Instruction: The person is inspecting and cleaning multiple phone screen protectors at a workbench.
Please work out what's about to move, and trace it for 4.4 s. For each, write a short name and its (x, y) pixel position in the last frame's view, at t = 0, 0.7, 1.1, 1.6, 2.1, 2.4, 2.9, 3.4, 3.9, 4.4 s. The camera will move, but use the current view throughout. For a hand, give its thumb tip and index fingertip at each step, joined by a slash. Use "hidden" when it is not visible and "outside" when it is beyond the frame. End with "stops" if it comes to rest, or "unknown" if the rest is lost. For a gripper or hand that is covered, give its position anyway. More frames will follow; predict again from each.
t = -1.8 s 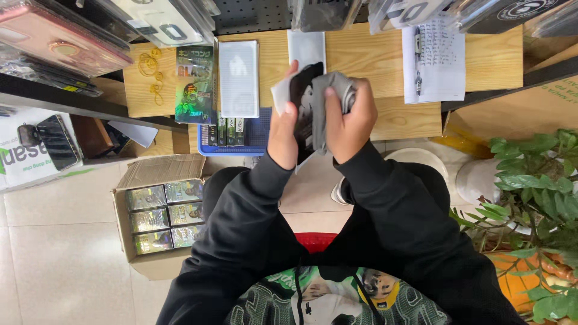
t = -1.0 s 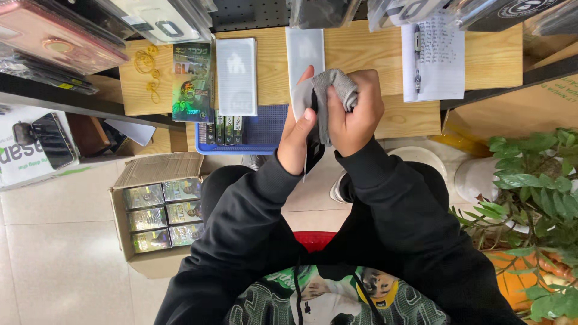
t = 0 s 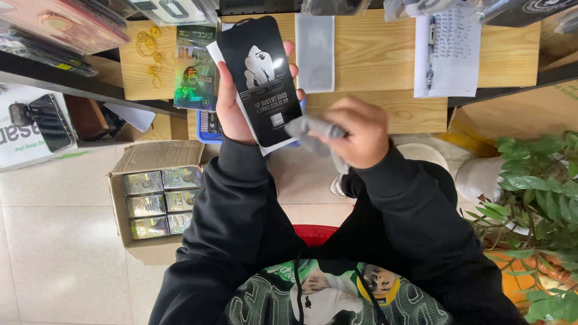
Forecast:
black glass screen protector with gorilla print: (260, 81) (323, 104) (307, 127) (262, 71) (274, 80) (283, 84) (323, 103) (319, 111) (279, 79) (288, 86)
translucent white sleeve: (217, 54) (301, 80) (283, 74) (220, 53) (234, 59) (242, 59) (302, 84) (300, 84) (241, 62) (261, 79)
gray cleaning cloth: (316, 135) (371, 68) (328, 73) (291, 111) (316, 122) (319, 122) (353, 77) (339, 83) (285, 129) (348, 86)
left hand: (221, 65)/(274, 39) (307, 88)/(327, 56) (295, 85)/(305, 44) (226, 61)/(244, 26) (236, 64)/(262, 26) (245, 68)/(283, 34) (310, 94)/(323, 51) (309, 91)/(315, 48) (250, 69)/(260, 33) (263, 68)/(275, 31)
right hand: (309, 128)/(314, 118) (368, 67)/(379, 59) (316, 107)/(306, 90) (289, 142)/(275, 137) (320, 107)/(332, 96) (321, 108)/(337, 104) (360, 56)/(374, 59) (345, 64)/(355, 64) (288, 119)/(291, 116) (348, 69)/(357, 66)

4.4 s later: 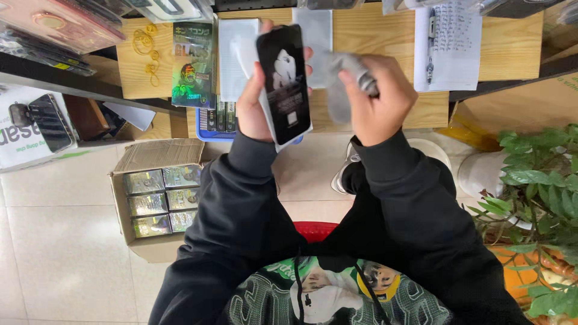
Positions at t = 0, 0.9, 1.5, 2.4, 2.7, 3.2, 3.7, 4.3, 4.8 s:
black glass screen protector with gorilla print: (284, 84) (268, 72) (249, 73) (293, 98) (297, 99) (295, 90) (311, 100) (284, 86) (294, 100)
translucent white sleeve: (257, 77) (228, 57) (200, 52) (255, 67) (258, 67) (258, 61) (294, 77) (244, 66) (256, 68)
gray cleaning cloth: (345, 83) (298, 107) (322, 136) (370, 59) (366, 56) (359, 77) (327, 79) (356, 95) (375, 69)
left hand: (259, 66)/(271, 28) (238, 65)/(251, 29) (207, 60)/(253, 26) (258, 76)/(304, 47) (262, 77)/(306, 48) (264, 69)/(308, 48) (304, 87)/(295, 44) (251, 73)/(272, 28) (260, 78)/(300, 42)
right hand: (345, 65)/(354, 62) (285, 139)/(270, 131) (327, 110)/(315, 100) (377, 36)/(381, 40) (373, 38)/(376, 41) (362, 49)/(368, 59) (323, 84)/(326, 69) (367, 68)/(359, 67) (379, 37)/(396, 56)

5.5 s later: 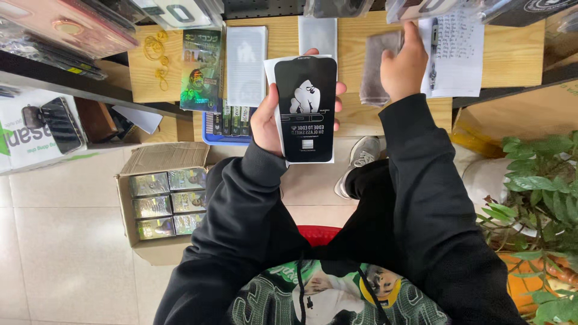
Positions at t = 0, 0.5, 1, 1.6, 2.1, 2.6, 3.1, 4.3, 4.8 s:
black glass screen protector with gorilla print: (306, 109) (310, 107) (309, 107) (313, 119) (314, 111) (314, 110) (332, 80) (359, 106) (359, 99)
translucent white sleeve: (271, 74) (274, 73) (273, 73) (275, 82) (279, 76) (280, 73) (315, 83) (298, 83) (300, 85)
gray cleaning cloth: (376, 65) (386, 42) stops
left hand: (274, 87)/(317, 54) (279, 82)/(320, 55) (276, 80)/(313, 49) (275, 94)/(324, 63) (274, 73)/(341, 85) (277, 72)/(340, 80) (321, 99)/(322, 55) (289, 77)/(297, 49) (291, 77)/(301, 49)
right hand: (390, 50)/(405, 20) (353, 58)/(351, 49) (346, 65)/(341, 61) (344, 66)/(339, 62) (348, 59)/(340, 58) (362, 75)/(347, 69) (329, 100)/(352, 38) (406, 64)/(353, 48) (408, 53)/(359, 33)

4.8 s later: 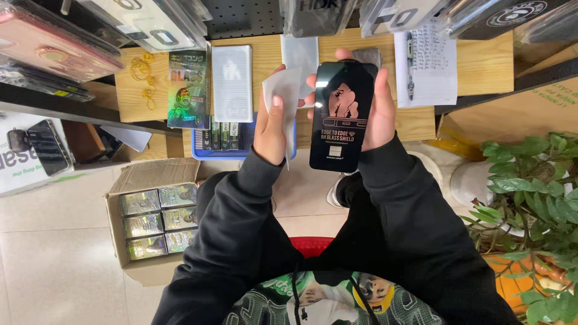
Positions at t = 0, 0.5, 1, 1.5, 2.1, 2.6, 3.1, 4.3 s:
black glass screen protector with gorilla print: (341, 116) (339, 114) (331, 107) (330, 118) (352, 101) (377, 91) (382, 87) (334, 98)
translucent white sleeve: (284, 104) (286, 104) (286, 104) (285, 104) (281, 101) (303, 124) (317, 143) (324, 150)
left hand: (275, 97)/(284, 70) (276, 96)/(287, 71) (278, 95)/(282, 73) (277, 96)/(285, 78) (276, 91)/(275, 84) (307, 112)/(304, 112) (327, 137)/(297, 137) (327, 128)/(329, 124)
right hand: (385, 72)/(338, 54) (383, 79)/(341, 51) (292, 131)/(356, 81) (299, 146)/(363, 104) (395, 71)/(362, 38) (434, 54)/(390, 27) (435, 50)/(387, 27) (365, 69)/(328, 55)

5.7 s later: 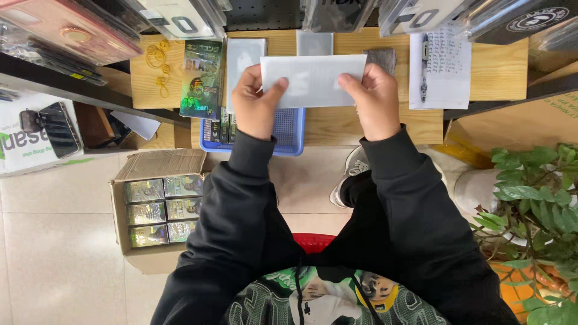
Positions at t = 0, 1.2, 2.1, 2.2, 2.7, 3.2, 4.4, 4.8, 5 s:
translucent white sleeve: (313, 81) (316, 80) (317, 84) (318, 84) (321, 85) (315, 78) (287, 70) (308, 79) (308, 79)
left hand: (285, 76)/(274, 71) (289, 81)/(284, 72) (294, 82)/(291, 75) (303, 89)/(287, 78) (311, 92)/(286, 84) (284, 77)/(281, 74) (278, 72)/(280, 65) (297, 91)/(300, 82) (308, 87)/(307, 77)
right hand: (343, 76)/(350, 78) (342, 81)/(351, 70) (338, 79)/(342, 75) (335, 79)/(343, 75) (317, 89)/(352, 80) (343, 77)/(347, 78) (308, 118)/(303, 99) (332, 86)/(328, 93) (329, 86)/(329, 101)

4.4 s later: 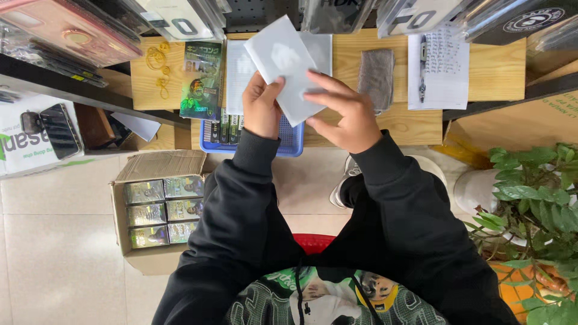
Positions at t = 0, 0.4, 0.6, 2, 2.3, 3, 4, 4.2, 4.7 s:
translucent white sleeve: (287, 70) (307, 79) (307, 80) (307, 62) (307, 67) stops
screen protector in white sleeve: (238, 74) (238, 74) (238, 74) (238, 74) (238, 74) (238, 74) (244, 87) (261, 77) (318, 118)
left hand: (278, 73)/(280, 66) (296, 91)/(300, 83) (308, 87)/(306, 78) (175, 178)/(165, 170) unknown
right hand: (308, 118)/(302, 100) (331, 86)/(327, 94) (328, 86)/(329, 101) (300, 87)/(301, 78) (303, 106)/(297, 91) (280, 109)/(279, 94) (284, 99)/(285, 104) (305, 94)/(303, 99) (342, 128)/(340, 134)

